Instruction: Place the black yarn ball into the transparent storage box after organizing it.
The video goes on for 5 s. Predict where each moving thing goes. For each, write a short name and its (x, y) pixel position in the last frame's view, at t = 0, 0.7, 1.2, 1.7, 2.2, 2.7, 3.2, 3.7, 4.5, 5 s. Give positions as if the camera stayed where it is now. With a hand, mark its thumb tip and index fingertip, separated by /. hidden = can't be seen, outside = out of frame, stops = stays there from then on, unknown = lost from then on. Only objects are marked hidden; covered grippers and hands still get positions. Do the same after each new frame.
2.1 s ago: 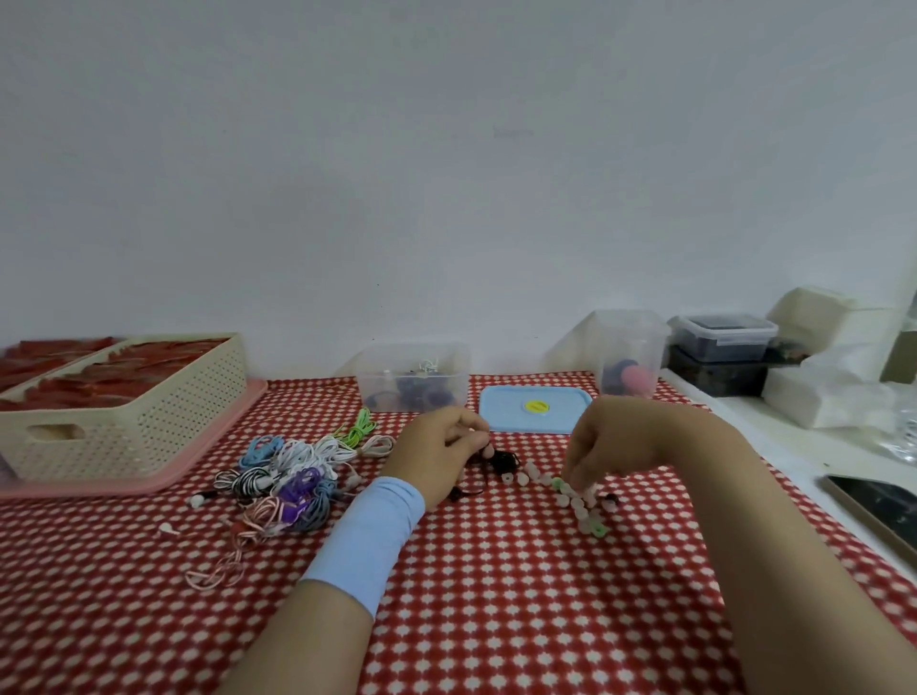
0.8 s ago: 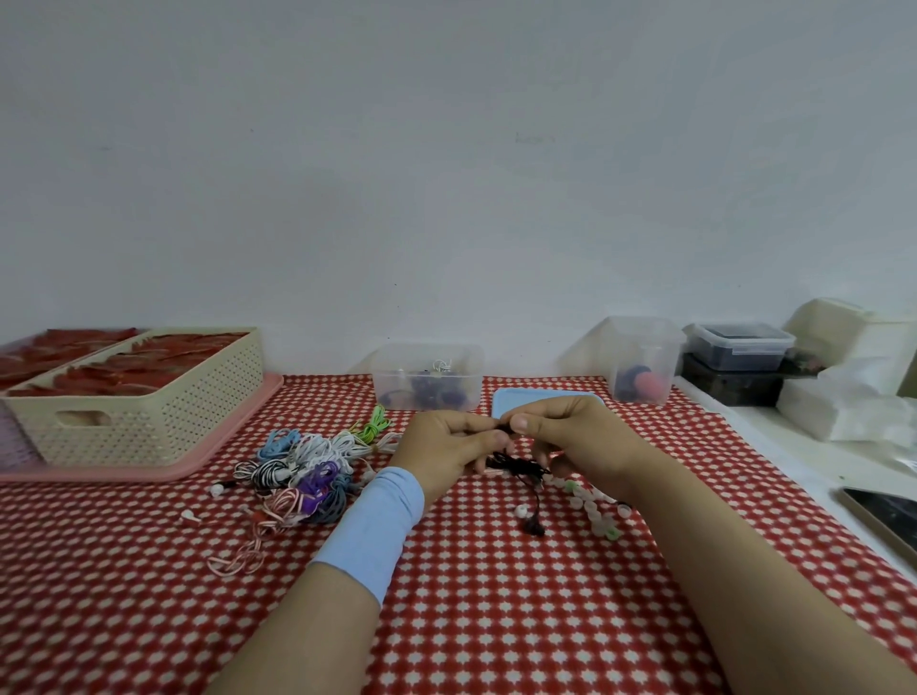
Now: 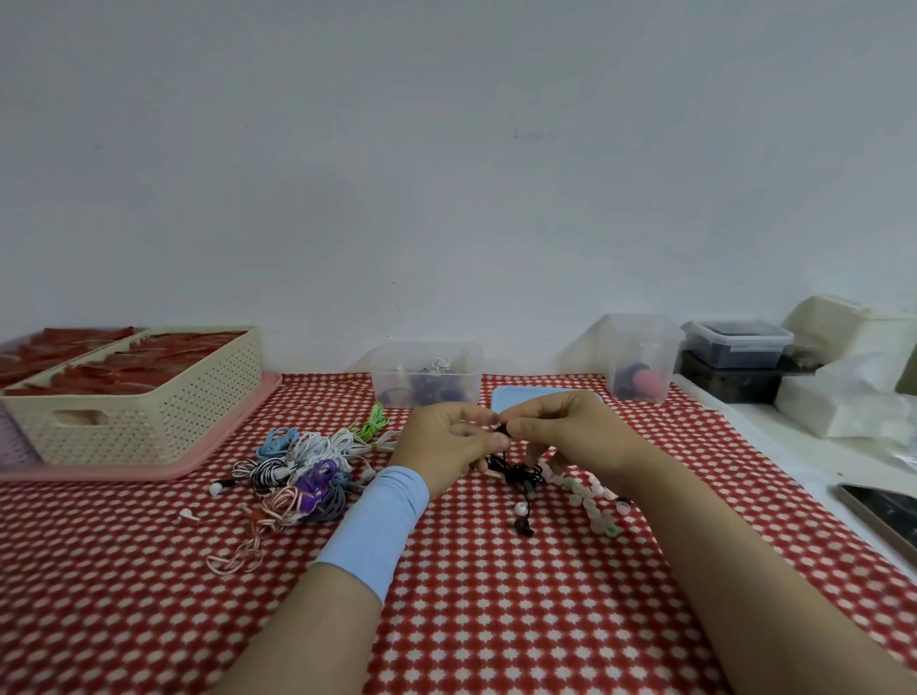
black wired earphones: (519, 473) (522, 474) (521, 478) (523, 477) (508, 470) (504, 465) (501, 460) (504, 465) (504, 478) (506, 479)
black silicone ear tip: (503, 428) (507, 429) (506, 435) (502, 431) (467, 430) hidden hidden hidden hidden hidden
black silicone ear tip: (623, 502) (623, 502) (623, 502) hidden hidden hidden (515, 417) stops
left hand: (506, 441)/(498, 421) (500, 433)/(504, 430) (505, 445)/(501, 433) (503, 443)/(515, 416) (478, 438)/(472, 422) (542, 527)/(541, 505) (490, 410)/(508, 408) (496, 422)/(508, 410) (498, 421)/(515, 406) (500, 422)/(517, 408)
right hand: (509, 424)/(499, 423) (513, 434)/(501, 424) (560, 437)/(553, 436) (611, 503)/(617, 495) (526, 450)/(527, 453) (523, 444)/(527, 447) (517, 419)/(510, 421) (512, 412)/(502, 419) stops

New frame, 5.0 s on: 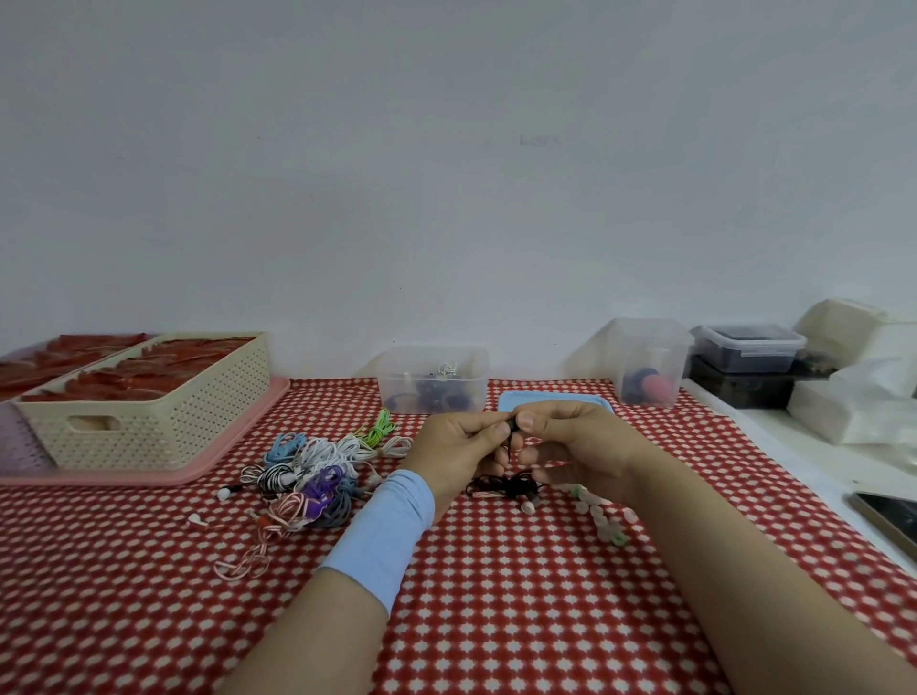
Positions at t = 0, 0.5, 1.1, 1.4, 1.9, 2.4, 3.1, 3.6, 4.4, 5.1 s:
left hand: (505, 428)/(522, 414) (502, 430)/(519, 422) (487, 426)/(500, 419) (490, 431)/(501, 431) (496, 431)/(510, 427) (502, 432)/(516, 428) (498, 434)/(508, 436) (500, 440)/(510, 434) (495, 430)/(508, 427) (500, 427)/(510, 427)
right hand: (516, 422)/(507, 425) (512, 432)/(517, 439) (504, 421)/(498, 422) (505, 431)/(498, 428) (508, 434)/(502, 440) (516, 437)/(511, 440) (511, 425)/(502, 426) (516, 442)/(507, 444) (510, 434)/(506, 436) (515, 420)/(503, 417)

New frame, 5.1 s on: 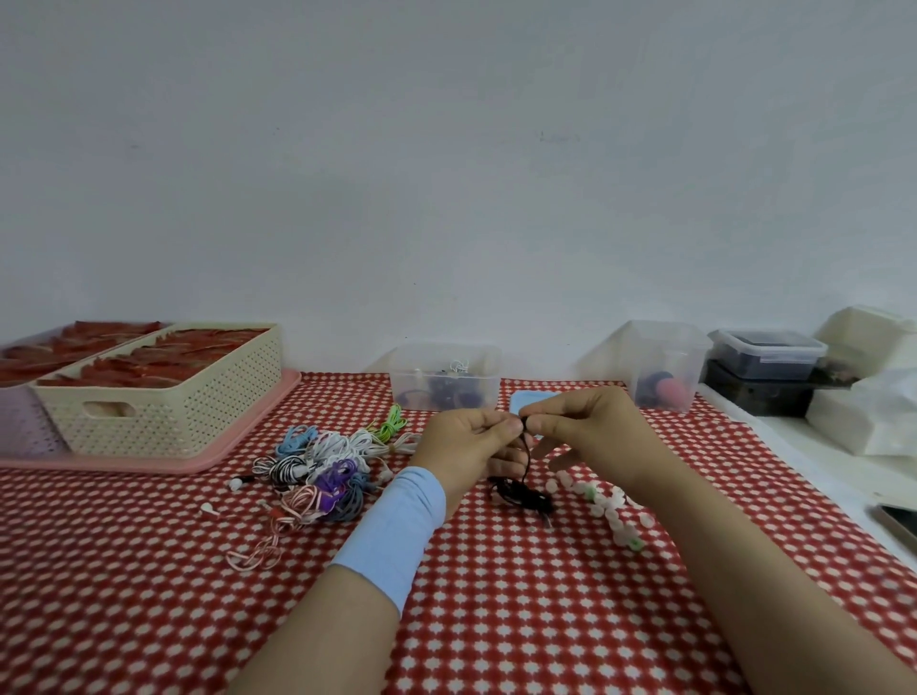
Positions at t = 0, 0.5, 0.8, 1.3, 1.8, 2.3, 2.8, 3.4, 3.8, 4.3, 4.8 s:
black wired earphones: (523, 494) (529, 511) (530, 499) (527, 502) (524, 476) (519, 481) (518, 487) (518, 491) (518, 490) (518, 492) (519, 478)
black silicone ear tip: (524, 423) (537, 436) (527, 421) (522, 425) (521, 422) (519, 418) (517, 415) (518, 421) (521, 415) (521, 426) (522, 409)
left hand: (516, 425)/(526, 426) (524, 441)/(534, 436) (518, 426)/(529, 426) (515, 433)/(521, 424) (507, 409)/(521, 398) (502, 414)/(509, 400) (512, 425)/(521, 416) (512, 429)/(517, 419) (509, 425)/(516, 420) (514, 435)/(517, 424) (511, 419)/(519, 409)
right hand: (531, 419)/(519, 415) (538, 447)/(532, 442) (528, 421)/(526, 419) (525, 426)/(520, 419) (523, 397)/(519, 409) (515, 404)/(511, 417) (522, 415)/(520, 406) (524, 417)/(516, 405) (525, 419)/(521, 410) (527, 430)/(517, 421) (526, 411)/(522, 404)

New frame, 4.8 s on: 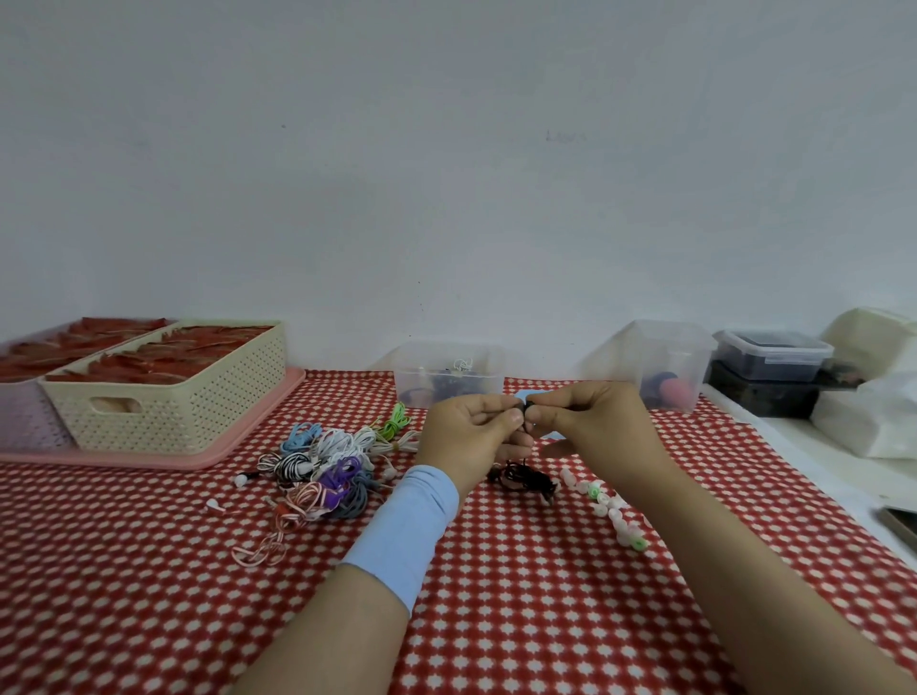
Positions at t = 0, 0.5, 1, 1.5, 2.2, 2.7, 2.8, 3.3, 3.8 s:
black silicone ear tip: (526, 408) (530, 408) (528, 414) (532, 421) (539, 429) (533, 427) (529, 424) (528, 415) hidden
left hand: (515, 418)/(523, 408) (515, 412)/(526, 401) (508, 418)/(518, 406) (518, 430)/(525, 417) (525, 437)/(535, 426) (521, 435)/(533, 424) (518, 434)/(533, 426) (516, 427)/(523, 418) (514, 414)/(521, 402)
right hand: (530, 411)/(526, 403) (532, 411)/(530, 417) (535, 410)/(522, 422) (535, 426)/(526, 436) (539, 435)/(535, 448) (534, 430)/(532, 447) (534, 424)/(531, 438) (536, 412)/(529, 422) (529, 406)/(528, 431)

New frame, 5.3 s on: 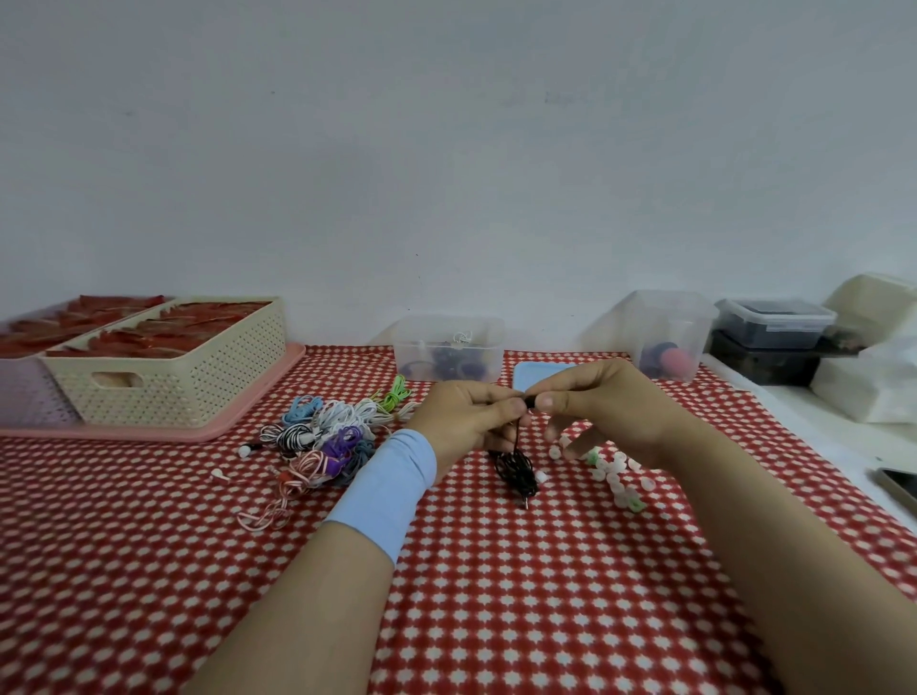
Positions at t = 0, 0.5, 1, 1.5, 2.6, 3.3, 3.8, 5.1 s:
black wired earphones: (516, 471) (519, 472) (517, 469) (524, 454) (525, 457) (523, 460) stops
black silicone ear tip: (530, 400) (533, 410) (531, 401) (523, 373) (523, 387) (532, 387) (528, 387) (536, 395)
left hand: (521, 407)/(531, 402) (523, 418)/(530, 413) (524, 408)/(530, 401) (520, 383)/(526, 378) (514, 395)/(519, 385) (516, 395)/(525, 384) (511, 393)/(519, 380) (521, 400)/(530, 389)
right hand: (537, 400)/(524, 399) (538, 410)/(527, 409) (536, 397)/(534, 400) (534, 369)/(526, 375) (530, 390)/(522, 394) (538, 379)/(527, 392) (536, 381)/(524, 395) (540, 391)/(533, 406)

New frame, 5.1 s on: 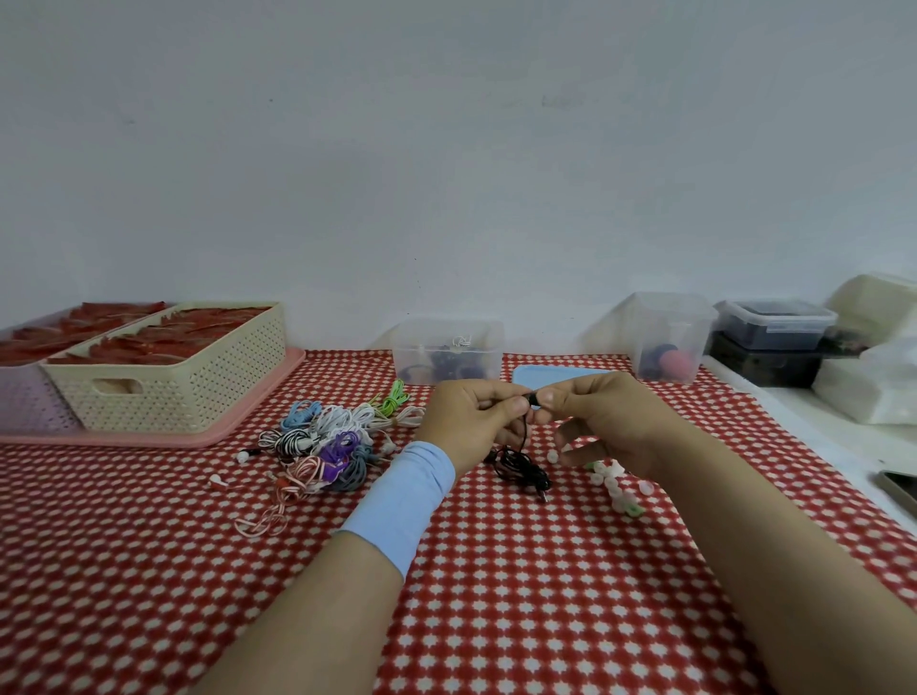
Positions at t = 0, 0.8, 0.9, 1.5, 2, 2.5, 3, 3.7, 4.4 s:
black silicone ear tip: (533, 398) (535, 388) (535, 382) (525, 380) (522, 379) (523, 389) stops
left hand: (517, 404)/(527, 392) (527, 393)/(537, 380) (527, 388)/(537, 375) (519, 383)/(536, 376) (513, 383)/(529, 383) (517, 394)/(532, 385) (521, 405)/(524, 394) (520, 399)/(518, 383) (517, 395)/(528, 393)
right hand: (537, 395)/(530, 410) (534, 387)/(527, 399) (535, 379)/(536, 396) (527, 374)/(517, 386) (526, 366)/(524, 365) (530, 387)/(526, 380) (528, 399)/(523, 391) (526, 395)/(519, 375) (528, 399)/(520, 384)

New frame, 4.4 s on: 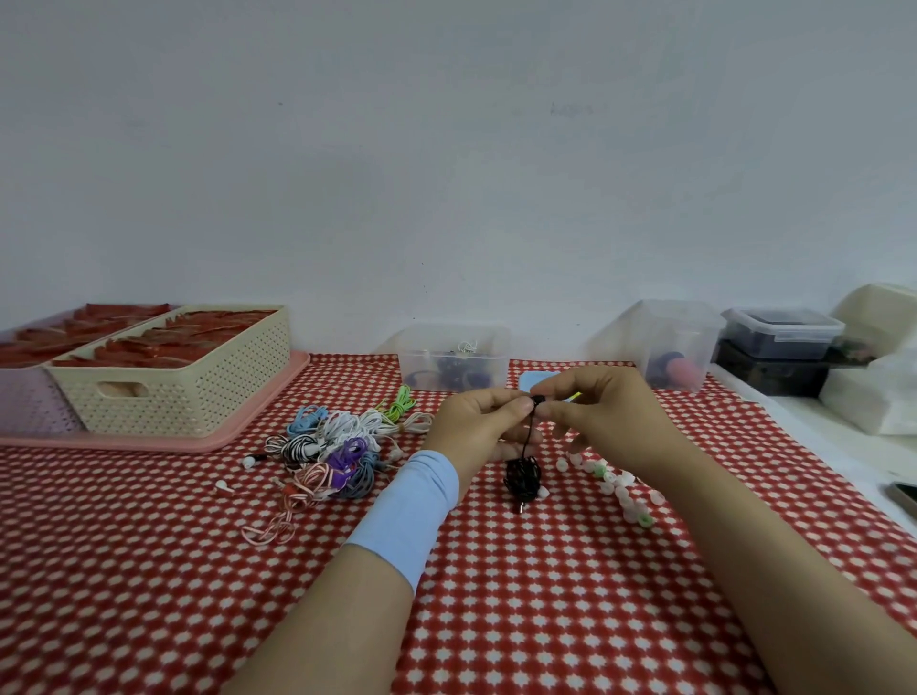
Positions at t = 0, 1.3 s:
black silicone ear tip: (539, 398) (511, 391)
left hand: (527, 403)/(538, 401) (502, 402)/(502, 391)
right hand: (538, 407)/(531, 392) (499, 469)/(507, 456)

